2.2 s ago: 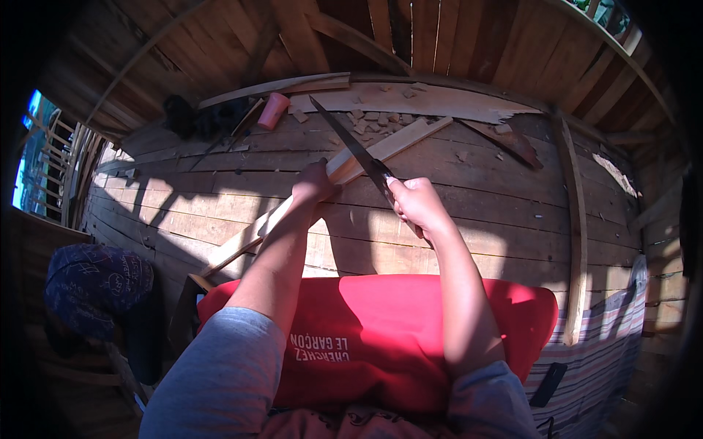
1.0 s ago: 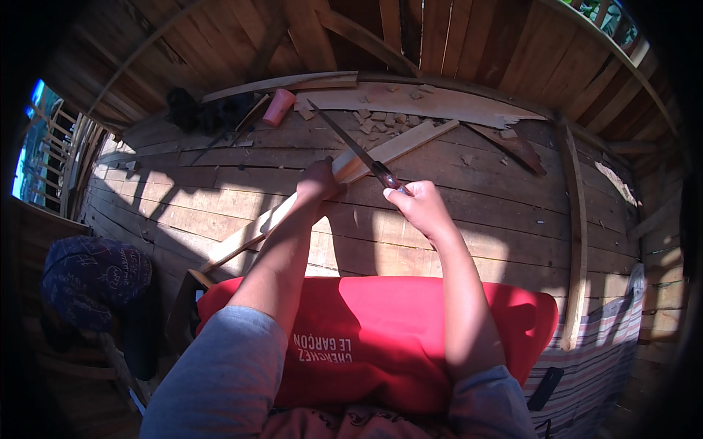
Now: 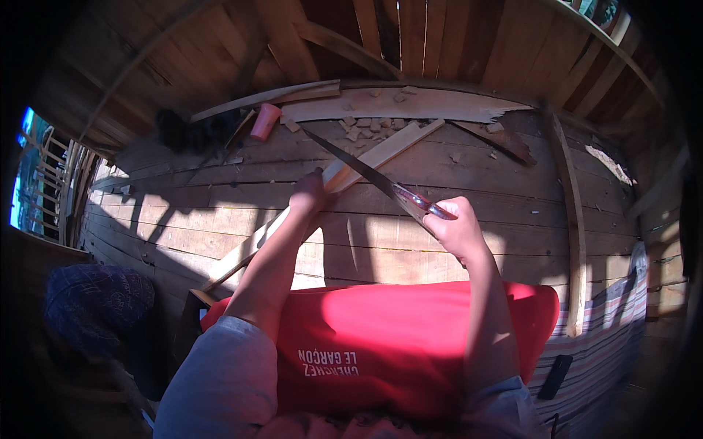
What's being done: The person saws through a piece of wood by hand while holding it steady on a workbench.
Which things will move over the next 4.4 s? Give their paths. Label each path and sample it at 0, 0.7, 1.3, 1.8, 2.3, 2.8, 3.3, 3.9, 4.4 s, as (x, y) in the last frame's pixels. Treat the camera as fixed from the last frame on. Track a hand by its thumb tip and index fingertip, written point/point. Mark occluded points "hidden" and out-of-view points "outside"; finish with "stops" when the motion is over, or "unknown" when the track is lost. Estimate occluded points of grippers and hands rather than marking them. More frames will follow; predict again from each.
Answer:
hand saw with reddish-brown handle: (384, 185) (390, 184) (365, 164) (355, 158) (344, 157) (341, 156) (360, 174) (362, 171) (353, 173)
right hand: (427, 217)/(441, 228) (441, 216)/(455, 227) (398, 197)/(413, 211) (379, 185)/(391, 206) (371, 184)/(386, 202) (367, 183)/(382, 202) (388, 203)/(405, 222) (391, 193)/(407, 216) (384, 203)/(401, 222)

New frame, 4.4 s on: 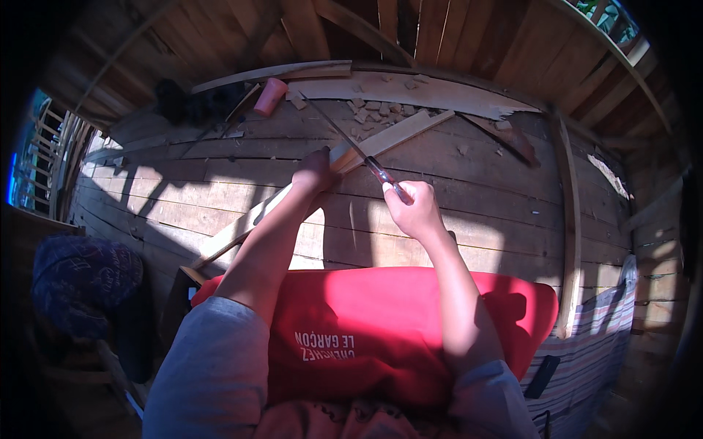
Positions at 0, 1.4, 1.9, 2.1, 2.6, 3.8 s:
hand saw with reddish-brown handle: (362, 156) (378, 172) (370, 160) (370, 157) (379, 172) (386, 174)
right hand: (391, 188)/(407, 209) (410, 202)/(426, 224) (397, 195)/(412, 213) (401, 194)/(416, 214) (415, 211)/(431, 234) (429, 211)/(441, 235)

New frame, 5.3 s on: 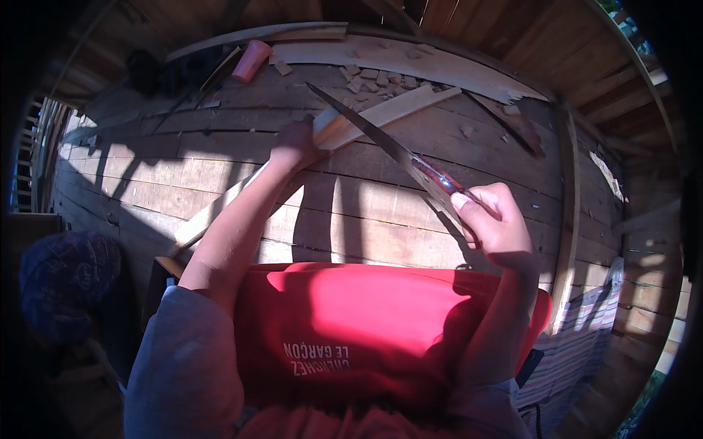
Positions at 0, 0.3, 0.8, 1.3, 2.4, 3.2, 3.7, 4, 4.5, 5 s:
hand saw with reddish-brown handle: (402, 157) (386, 144) (395, 152) (371, 134) (420, 113) (357, 128) (352, 126) (354, 139) (358, 154) (360, 153)
right hand: (443, 189)/(461, 222) (427, 179)/(444, 210) (426, 177)/(446, 207) (406, 174)/(427, 200) (453, 147)/(458, 177) (386, 162)/(394, 186) (380, 164)/(386, 188) (384, 179)/(390, 205) (386, 204)/(397, 228) (377, 198)/(390, 219)

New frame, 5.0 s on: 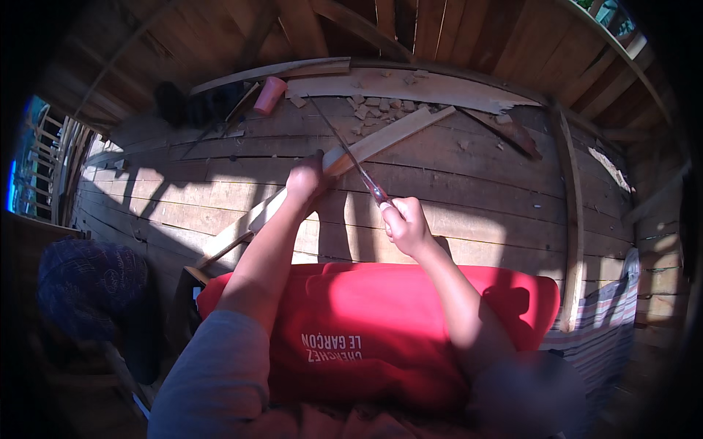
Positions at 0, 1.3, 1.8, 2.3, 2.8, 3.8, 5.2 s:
hand saw with reddish-brown handle: (360, 169) (354, 152) (358, 169) (368, 181) (362, 160) (350, 152) (361, 156)
right hand: (378, 206)/(392, 224) (385, 189)/(398, 207) (395, 209)/(406, 229) (411, 216)/(424, 237) (387, 190)/(402, 210) (373, 181)/(380, 202) (393, 187)/(402, 213)

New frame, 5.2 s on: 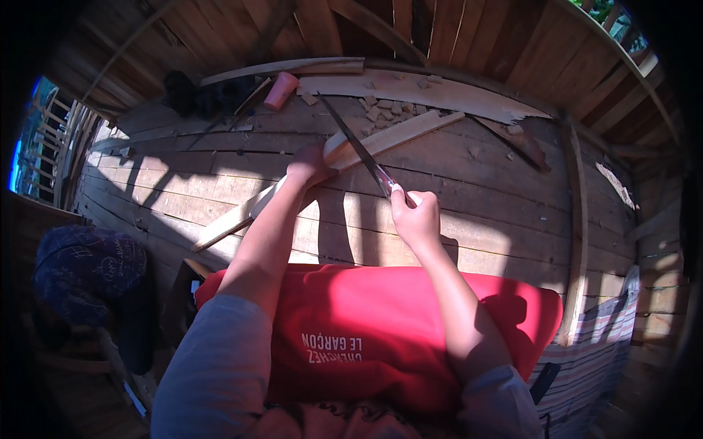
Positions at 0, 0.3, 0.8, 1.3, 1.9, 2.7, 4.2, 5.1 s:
hand saw with reddish-brown handle: (367, 158) (374, 178) (381, 180) (391, 188) (386, 164) (372, 154) (358, 169) (362, 179)
left hand: (337, 173)/(324, 147) (331, 176)/(316, 152) (335, 172)/(321, 150) (335, 158)/(321, 147) (333, 164)/(319, 146) (327, 151)/(315, 136) (337, 170)/(321, 152) (333, 169)/(317, 157)
right hand: (398, 191)/(406, 218) (410, 208)/(420, 237) (410, 210)/(422, 241) (442, 190)/(449, 218) (412, 183)/(415, 212) (396, 176)/(399, 204) (383, 211)/(391, 234) (390, 219)/(399, 241)

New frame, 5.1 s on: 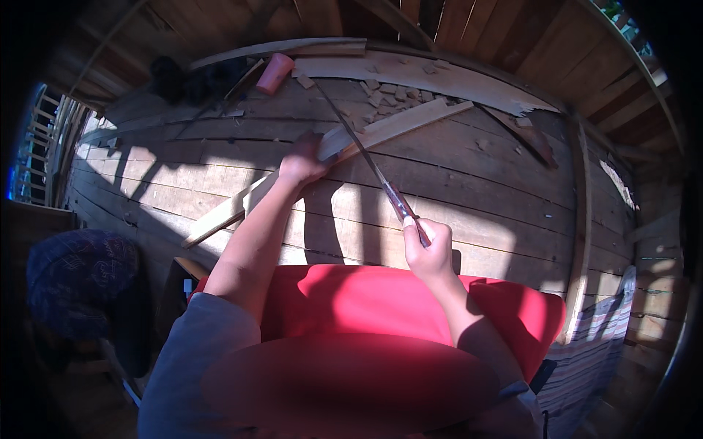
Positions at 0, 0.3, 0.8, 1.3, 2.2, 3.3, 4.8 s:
hand saw with reddish-brown handle: (377, 171) (379, 176) (376, 158) (373, 152) (355, 176) (361, 162) (345, 159)
short pale wooden board: (299, 170) (296, 165) (303, 164) (296, 158) (285, 190) (285, 178) (284, 180)
left hand: (342, 156)/(325, 142) (339, 151)/(322, 139) (341, 146)/(325, 134) (329, 141)/(313, 130) (312, 171)/(282, 156) (316, 169)/(300, 146) (324, 175)/(299, 143)
right hand: (406, 217)/(414, 240) (408, 220)/(416, 244) (402, 203)/(410, 226) (405, 196)/(420, 216) (378, 217)/(400, 234) (405, 191)/(420, 220) (377, 194)/(388, 216)

